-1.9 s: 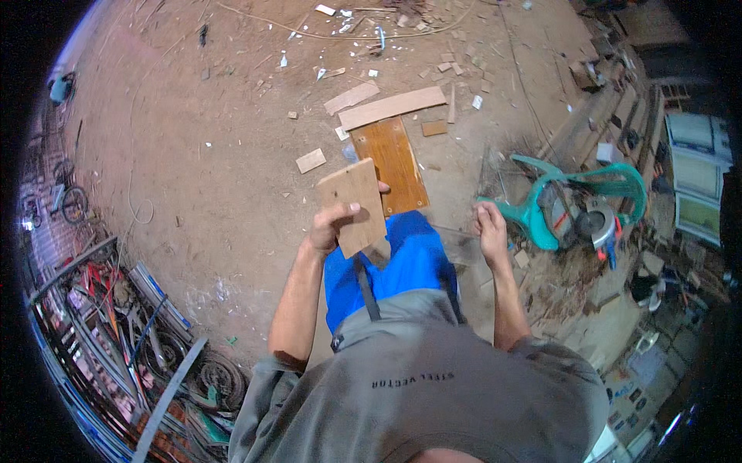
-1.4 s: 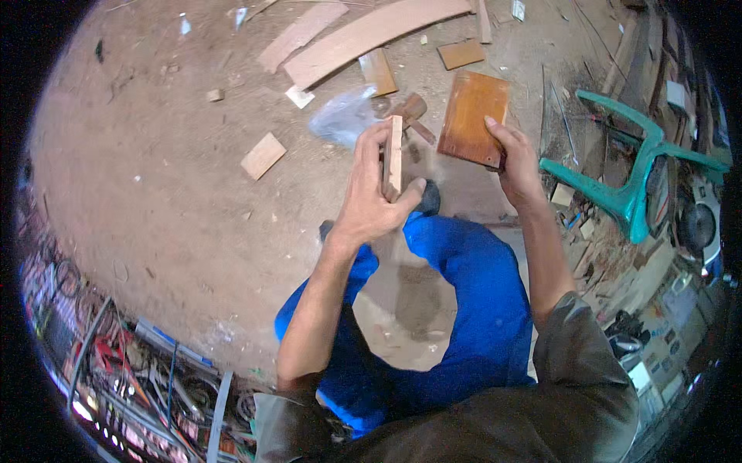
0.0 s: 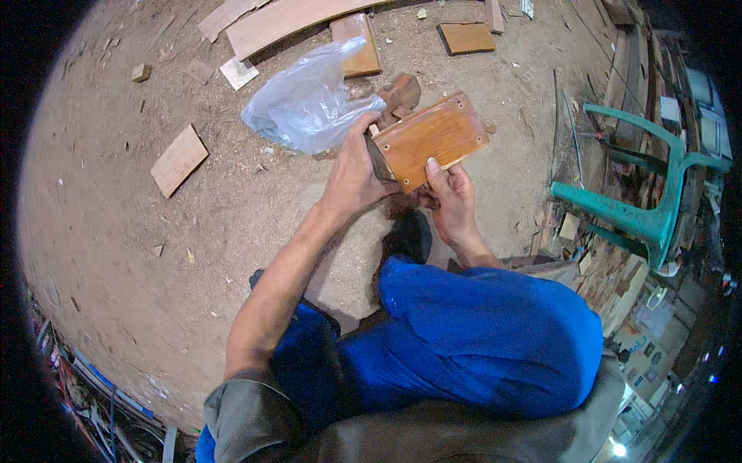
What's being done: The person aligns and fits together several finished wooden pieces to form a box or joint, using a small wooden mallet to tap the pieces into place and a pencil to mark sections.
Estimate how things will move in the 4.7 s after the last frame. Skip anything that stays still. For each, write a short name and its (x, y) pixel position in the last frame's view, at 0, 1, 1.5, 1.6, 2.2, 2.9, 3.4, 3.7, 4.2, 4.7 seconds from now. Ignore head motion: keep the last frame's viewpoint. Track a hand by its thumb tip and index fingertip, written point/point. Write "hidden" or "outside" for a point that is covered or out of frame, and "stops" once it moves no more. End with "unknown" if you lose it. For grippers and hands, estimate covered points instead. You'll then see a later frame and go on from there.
varnished wooden panel with four corner holes: (431, 140) (436, 135) (431, 125) (432, 120) (443, 121) (430, 130) (428, 127) (430, 128) (439, 121) (428, 127)
wooden panel with one bare face and a dark edge: (381, 157) (384, 152) (390, 148) (391, 149) (389, 160) (382, 145) (382, 150) (382, 151) (381, 169) (347, 172)
left hand: (407, 185)/(377, 116) (417, 183)/(390, 112) (412, 170)/(386, 107) (413, 170)/(386, 106) (395, 187)/(403, 120) (403, 169)/(378, 106) (406, 176)/(378, 110) (403, 179)/(380, 108) (400, 179)/(389, 114) (341, 112)/(376, 137)
right hand: (435, 158)/(426, 155) (442, 149)/(433, 156) (442, 135)/(435, 140) (446, 130)/(441, 138) (462, 140)/(448, 120) (444, 140)/(433, 143) (438, 141)/(427, 143) (437, 143)/(427, 142) (453, 135)/(441, 137) (446, 144)/(433, 146)

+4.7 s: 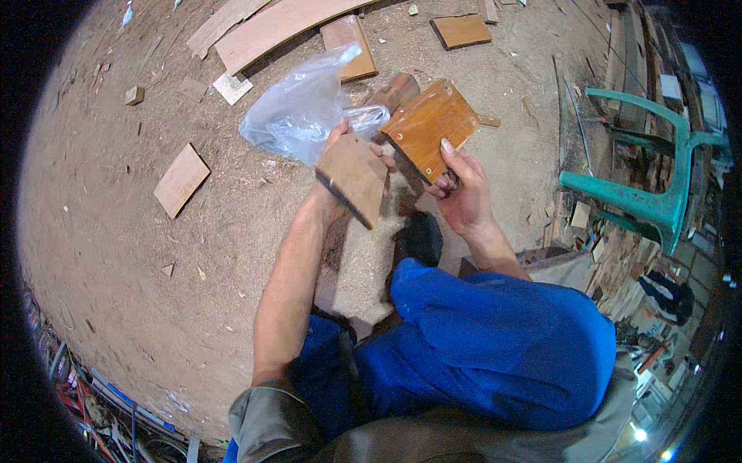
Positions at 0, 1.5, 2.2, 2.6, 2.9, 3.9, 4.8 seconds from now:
varnished wooden panel with four corner holes: (430, 128) (433, 133) (459, 119) (456, 116) (443, 127) (443, 137) (446, 140)
wooden panel with one bare face and a dark edge: (351, 179) (379, 121) (386, 118) (398, 142) (395, 158) (392, 158) (396, 163)
left hand: (341, 119)/(378, 142) (365, 128)/(365, 115) (410, 132)/(355, 96) (414, 166)/(383, 105) (414, 179)/(390, 109) (415, 183)/(390, 115) (420, 191)/(395, 120)
right hand: (450, 144)/(437, 147) (437, 151)/(429, 151) (472, 135)/(461, 129) (469, 132)/(458, 128) (454, 142)/(445, 138) (452, 150)/(441, 148) (455, 157)/(444, 155)

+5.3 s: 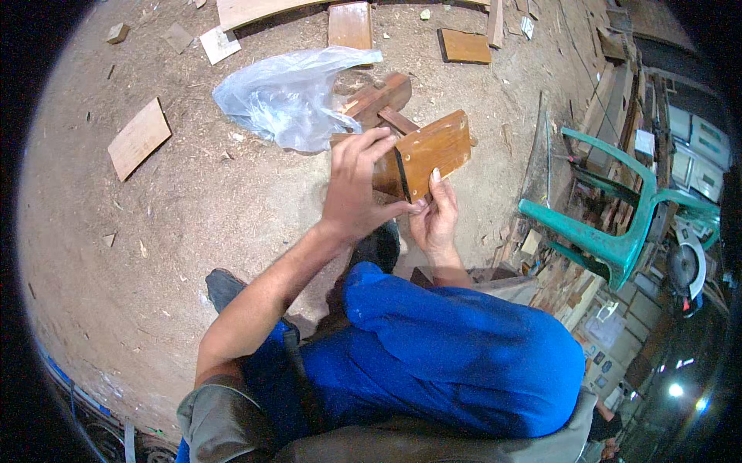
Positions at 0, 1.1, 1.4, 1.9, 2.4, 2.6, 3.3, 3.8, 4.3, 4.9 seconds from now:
varnished wooden panel with four corner holes: (434, 153) (441, 167) (442, 166) (443, 165) (431, 146) (429, 147) (422, 153) (417, 152) (409, 149) (409, 150)
wooden panel with one bare face and a dark edge: (381, 171) (372, 168) (372, 167) (378, 167) (380, 158) (373, 160) (355, 158) (353, 157) (339, 157) (339, 162)
left hand: (416, 206)/(396, 139) (416, 220)/(420, 160) (419, 220)/(417, 159) (418, 211)/(419, 151) (400, 191)/(399, 120) (397, 190)/(392, 119) (383, 198)/(379, 118) (379, 193)/(374, 118) (373, 196)/(359, 117) (374, 202)/(359, 120)
right hand: (440, 172)/(425, 158) (442, 187)/(427, 173) (446, 187)/(428, 172) (447, 184)/(430, 178) (437, 161)/(419, 162) (430, 161)/(416, 162) (408, 173)/(401, 176) (404, 174)/(396, 172) (431, 213)/(415, 209) (396, 146)/(397, 137)

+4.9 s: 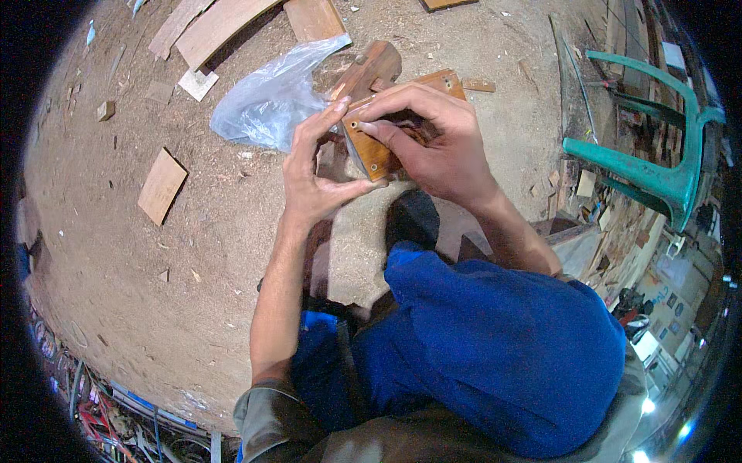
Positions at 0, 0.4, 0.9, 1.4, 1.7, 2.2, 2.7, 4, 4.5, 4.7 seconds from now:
varnished wooden panel with four corner holes: (400, 122) (402, 125) (393, 126) (387, 125) (391, 117) (398, 112) (407, 123) (402, 150) (394, 150) (390, 158)
wooden panel with one bare face and a dark edge: (336, 154) (338, 157) (331, 157) (335, 156) (338, 151) (359, 160) hidden hidden hidden hidden
wooden mallet: (369, 72) (369, 72) (369, 72) (369, 72) (369, 72) (369, 72) (373, 70) (485, 143) (477, 131) (444, 135)
small metal nail: (358, 124) (352, 122) (339, 123) (347, 121) (353, 120) (358, 123) (368, 122) hidden hidden hidden
left hand: (386, 184)/(343, 106) (386, 184)/(345, 107) (380, 183)/(337, 108) (385, 182)/(344, 104) (374, 162)/(349, 104) (354, 141)/(356, 125) (359, 136)/(359, 124) (380, 135)/(382, 117) (375, 132)/(373, 116) (377, 131)/(374, 114)
right hand: (377, 124)/(374, 115) (375, 129)/(368, 117) (359, 135)/(361, 120) (360, 124)/(362, 116) (364, 128)/(364, 121) (380, 149)/(363, 131) (399, 81)/(412, 90) (488, 187)/(483, 149) (490, 179)/(487, 140) (491, 179)/(504, 132)

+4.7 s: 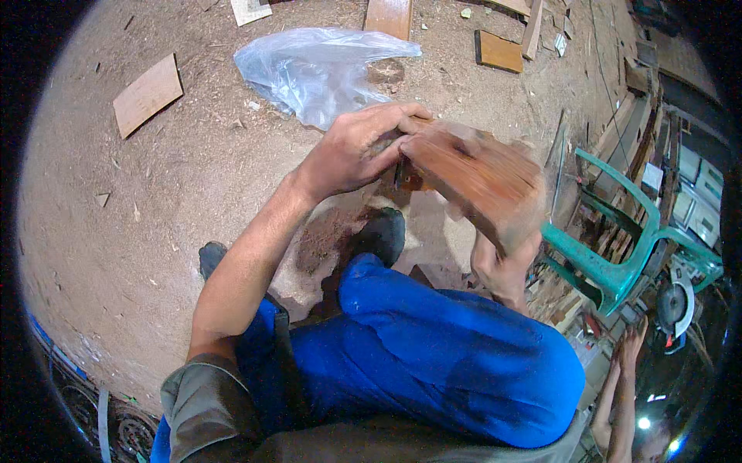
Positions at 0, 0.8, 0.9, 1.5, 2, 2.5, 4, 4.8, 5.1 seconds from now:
varnished wooden panel with four corner holes: (415, 174) (438, 155) (435, 154) (435, 159) (438, 165) (438, 167) (434, 165) (432, 164) (422, 171)
wooden mallet: (475, 176) (511, 137) (507, 137) (510, 145) (515, 155) (518, 161) (510, 152) (528, 169) (502, 162)
left hand: (415, 145)/(420, 129) (407, 133)/(412, 124) (405, 132)/(411, 124) (393, 207)/(417, 92) (389, 208)/(422, 106) (387, 206)/(422, 110) (405, 141)/(414, 129) (398, 134)/(403, 127) (394, 129)/(397, 119)
right hand: (497, 226)/(525, 194) (484, 153)/(483, 153) (476, 153)/(479, 151) (470, 164)/(482, 158) (476, 172)/(493, 159) (474, 177)/(495, 164) (467, 172)/(492, 151) (506, 194)/(504, 187) (483, 196)/(483, 181)

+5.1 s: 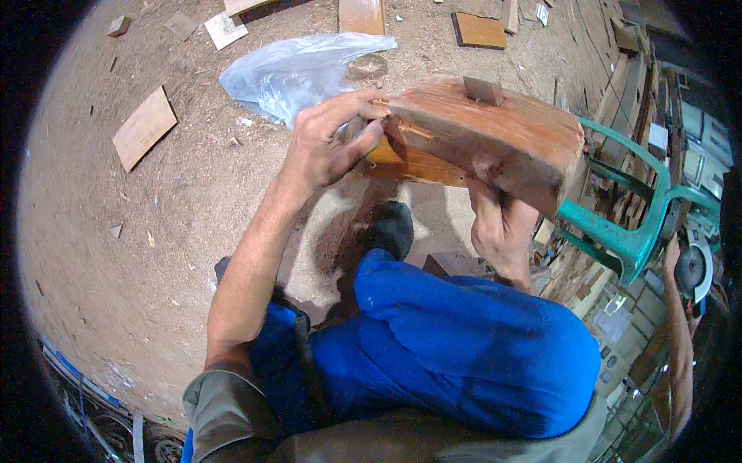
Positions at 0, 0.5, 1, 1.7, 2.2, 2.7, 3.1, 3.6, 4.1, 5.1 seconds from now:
varnished wooden panel with four corner holes: (412, 161) (405, 160) (405, 161) (418, 162) (415, 162) (393, 167) (407, 144) (295, 68) (255, 39) (287, 38)
wooden panel with one bare face and a dark edge: hidden hidden hidden hidden hidden (345, 134) (334, 125) (305, 126) (308, 117) (321, 114)
wooden mallet: (487, 139) (490, 146) (450, 133) (510, 159) (486, 147) (438, 140) (512, 138) (471, 126) (447, 141) (470, 147)
small metal nail: (385, 120) (387, 117) (392, 117) (400, 117) (384, 114) (368, 111) (355, 110) hidden hidden hidden
left hand: (378, 124)/(379, 114) (377, 127)/(379, 114) (378, 127)/(380, 114) (386, 130)/(383, 117) (382, 128)/(378, 115) (378, 127)/(373, 93) (357, 118)/(359, 95) (245, 90)/(254, 82) (240, 76)/(263, 66) (261, 66)/(269, 66)
right hand: (475, 176)/(472, 161) (481, 176)/(478, 155) (466, 175)/(463, 167) (472, 186)/(473, 171) (470, 182)/(468, 162) (459, 181)/(454, 158) (492, 179)/(494, 160) (468, 149)/(457, 151) (446, 160)/(443, 162) (453, 164)/(457, 175)

